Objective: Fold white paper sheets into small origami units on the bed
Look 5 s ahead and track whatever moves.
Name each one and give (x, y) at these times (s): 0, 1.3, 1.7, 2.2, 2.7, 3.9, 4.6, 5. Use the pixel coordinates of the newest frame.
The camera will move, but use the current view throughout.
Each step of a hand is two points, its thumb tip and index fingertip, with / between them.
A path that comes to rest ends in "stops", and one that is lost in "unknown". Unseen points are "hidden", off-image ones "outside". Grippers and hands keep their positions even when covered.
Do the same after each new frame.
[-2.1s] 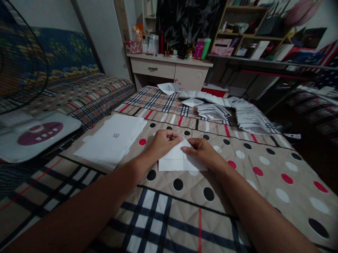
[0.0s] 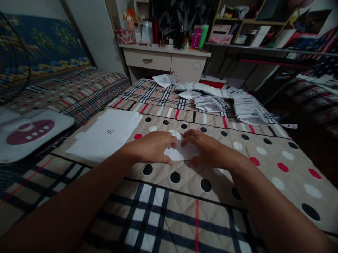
white paper sheet being folded: (178, 148) (179, 147) (179, 146) (177, 147) (178, 148) (179, 128) (184, 128) (182, 133)
left hand: (170, 163)/(175, 150) (170, 151)/(174, 149) (170, 149)/(167, 148) (165, 151)/(160, 147) (163, 152)/(160, 145) (178, 131)/(170, 127) (173, 128)/(175, 136) (173, 137)/(171, 144)
right hand: (191, 163)/(181, 146) (188, 155)/(182, 146) (191, 147)/(189, 147) (191, 149)/(193, 148) (193, 149)/(193, 143) (181, 135)/(191, 133) (198, 127)/(198, 126) (194, 130)/(188, 126)

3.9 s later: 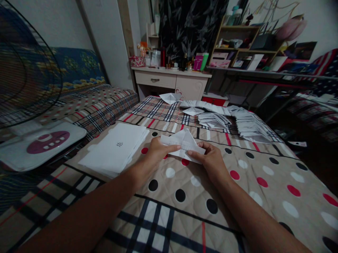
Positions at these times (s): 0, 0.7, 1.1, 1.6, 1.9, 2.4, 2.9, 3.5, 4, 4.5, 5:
white paper sheet being folded: (184, 144) (189, 144) (186, 149) (186, 147) (183, 148) (182, 148) (185, 147) (185, 154) (183, 161) (183, 165) (182, 166)
left hand: (183, 147)/(176, 142) (178, 144)/(179, 151) (178, 152)/(176, 159) (176, 151)/(174, 157) (175, 151)/(173, 158) (167, 142)/(163, 148) (173, 154)/(182, 152) (176, 145)/(175, 144) (178, 156)/(179, 149) (173, 155)/(177, 159) (172, 160)/(176, 162)
right hand: (186, 152)/(195, 149) (202, 143)/(202, 142) (198, 146)/(192, 142) (165, 177)/(177, 150) (178, 163)/(187, 146) (189, 157)/(194, 142) (190, 156)/(194, 142) (199, 146)/(200, 139) (190, 158)/(188, 151) (197, 162)/(191, 163) (195, 164)/(190, 166)

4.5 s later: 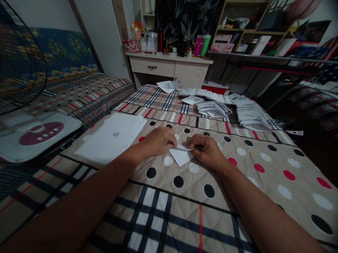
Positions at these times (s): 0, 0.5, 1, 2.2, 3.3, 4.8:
white paper sheet being folded: (181, 154) (181, 154) (180, 152) (181, 154) (180, 153) (180, 142)
left hand: (172, 144)/(175, 148) (171, 149)/(174, 151) (174, 153)/(174, 142) (173, 144)/(172, 144) (168, 141)/(171, 143) (174, 137)/(169, 135)
right hand: (196, 150)/(189, 151) (194, 152)/(188, 154) (187, 151)/(185, 143) (184, 148)/(187, 147) (188, 145)/(184, 147) (188, 142)/(188, 137)

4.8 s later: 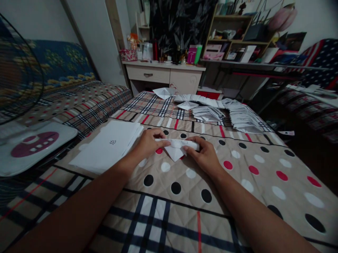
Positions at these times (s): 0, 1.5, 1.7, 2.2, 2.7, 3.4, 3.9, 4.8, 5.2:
left hand: (170, 143)/(165, 141) (178, 142)/(180, 140) (177, 143)/(179, 139) (176, 141)/(177, 141) (175, 140)/(178, 140) (176, 141)/(175, 139) (175, 139)/(173, 141) (173, 141)/(179, 135) (178, 144)/(179, 147)
right hand: (184, 147)/(185, 142) (188, 143)/(188, 144) (190, 142)/(189, 146) (190, 142)/(190, 146) (191, 142)/(190, 146) (190, 142)/(189, 146) (190, 142)/(189, 145) (188, 143)/(188, 145) (183, 146)/(184, 149)

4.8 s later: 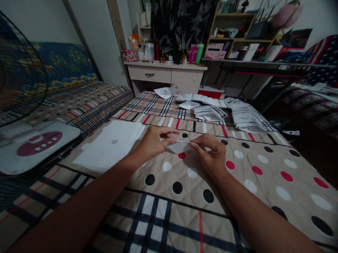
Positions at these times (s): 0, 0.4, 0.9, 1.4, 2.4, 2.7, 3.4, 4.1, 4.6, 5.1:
white paper sheet being folded: (181, 146) (180, 150) (178, 146) (180, 147) (186, 136) (184, 139) (180, 128) (178, 138) (179, 136) (180, 135)
left hand: (174, 140)/(180, 135) (180, 144)/(180, 147) (169, 137)/(170, 139) (170, 138)/(164, 142) (167, 136)/(169, 132) (168, 138)/(173, 133) (169, 136)/(171, 136) (168, 132)/(163, 127) (175, 133)/(173, 131) (177, 135)/(176, 129)
right hand: (190, 142)/(189, 145) (184, 145)/(185, 149) (193, 140)/(192, 142) (195, 138)/(196, 143) (203, 135)/(203, 138) (200, 136)/(199, 140) (205, 132)/(196, 134) (185, 147)/(190, 148) (184, 139)/(183, 146) (185, 140)/(183, 146)

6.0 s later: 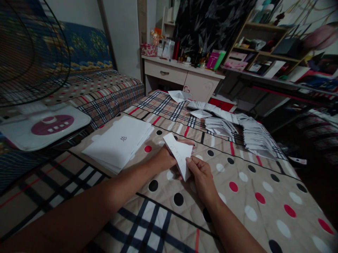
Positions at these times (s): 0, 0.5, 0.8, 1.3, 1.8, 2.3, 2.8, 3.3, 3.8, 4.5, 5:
white paper sheet being folded: (180, 153) (179, 160) (187, 162) (193, 159) (188, 150) (186, 153) (186, 159) (185, 156) (185, 159) (186, 161) (188, 164)
left hand: (189, 158)/(193, 147) (179, 157)/(182, 156) (183, 153)/(190, 138) (181, 165)/(186, 161) (186, 156)/(179, 154) (188, 156)/(184, 151) (185, 154)/(184, 155) (183, 149)/(186, 146) (182, 150)/(191, 147) (186, 153)/(193, 150) (192, 161)/(198, 156)
right hand: (186, 156)/(183, 166) (180, 164)/(185, 151) (194, 158)/(193, 153) (199, 158)/(198, 152) (199, 152)/(196, 153) (189, 155)/(193, 149) (193, 153)/(194, 150) (196, 152)/(193, 160) (193, 154)/(192, 157) (193, 154)/(192, 158) (191, 158)/(195, 164)

